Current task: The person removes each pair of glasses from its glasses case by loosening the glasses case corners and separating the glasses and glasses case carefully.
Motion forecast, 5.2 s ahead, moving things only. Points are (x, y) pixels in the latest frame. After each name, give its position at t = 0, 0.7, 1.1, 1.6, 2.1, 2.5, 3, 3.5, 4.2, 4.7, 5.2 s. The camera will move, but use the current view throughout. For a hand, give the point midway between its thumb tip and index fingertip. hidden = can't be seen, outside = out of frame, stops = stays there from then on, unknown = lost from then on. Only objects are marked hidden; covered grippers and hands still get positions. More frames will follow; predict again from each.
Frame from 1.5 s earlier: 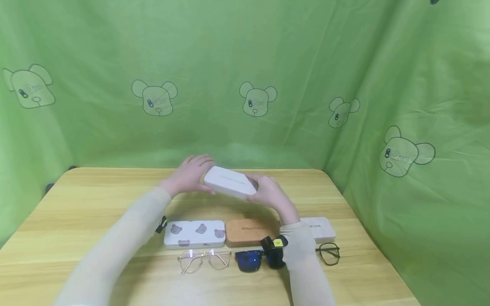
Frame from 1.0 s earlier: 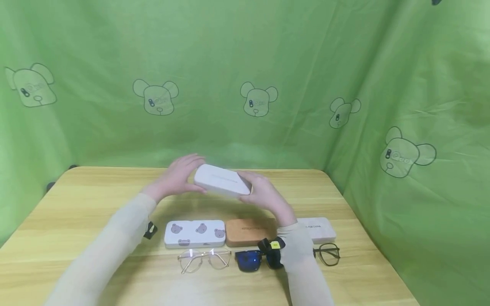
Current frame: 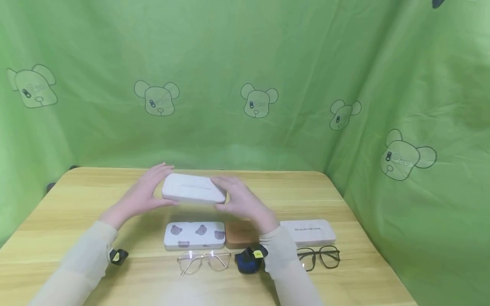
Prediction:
white glasses case: (194, 189) (161, 198) (145, 204) (130, 213) (126, 222) (126, 227) (128, 232) stops
left hand: (189, 186) (158, 194) (142, 201) (126, 208) (125, 219) (124, 225) (127, 232) (128, 237) (127, 233) (123, 227) (123, 234)
right hand: (225, 191) (197, 199) (182, 205) (168, 213) (162, 222) (162, 226) (161, 232) (162, 234) (161, 235) (151, 231) (144, 238)

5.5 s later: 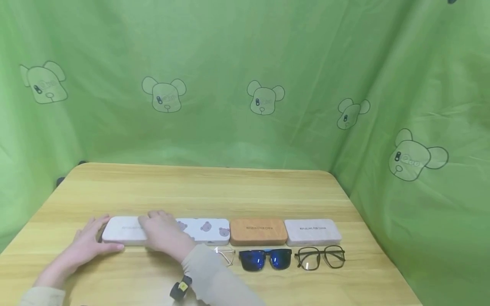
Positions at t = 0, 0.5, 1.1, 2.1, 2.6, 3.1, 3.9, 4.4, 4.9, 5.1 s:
right hand: (157, 230) (158, 230) (156, 233) (154, 225) (155, 221) (155, 218) (156, 217) (155, 214) (158, 206) (159, 203)

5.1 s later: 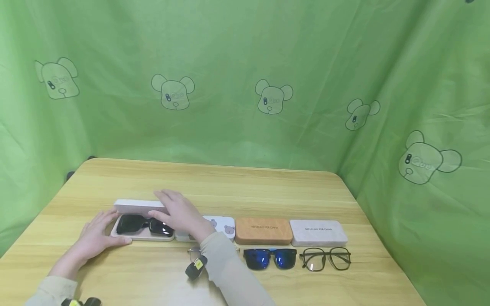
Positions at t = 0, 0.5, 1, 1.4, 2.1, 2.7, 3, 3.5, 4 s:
right hand: (165, 200) (166, 198) (165, 196) (162, 195) (152, 206) (147, 218) (150, 221) (153, 223) (155, 224)

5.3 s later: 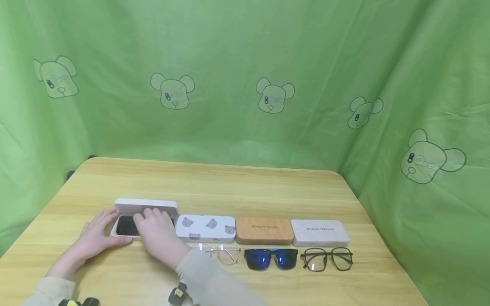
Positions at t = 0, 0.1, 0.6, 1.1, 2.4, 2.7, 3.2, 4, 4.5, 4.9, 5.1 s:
black thick-framed sunglasses: (138, 225) (138, 225) (138, 226) (137, 225) (132, 234) (132, 241) (132, 251) (135, 260) stops
right hand: (155, 222) (155, 222) (156, 223) (155, 223) (150, 229) (150, 237) (149, 247) (148, 252) stops

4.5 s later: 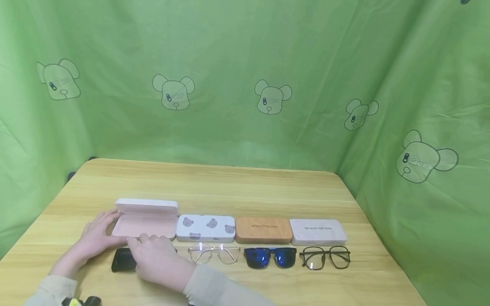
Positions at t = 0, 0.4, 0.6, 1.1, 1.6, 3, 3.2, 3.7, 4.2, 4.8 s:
right hand: (150, 252) (150, 252) (150, 251) (153, 250) (161, 232) (172, 201) (173, 200) (175, 198) (173, 200) (170, 210)

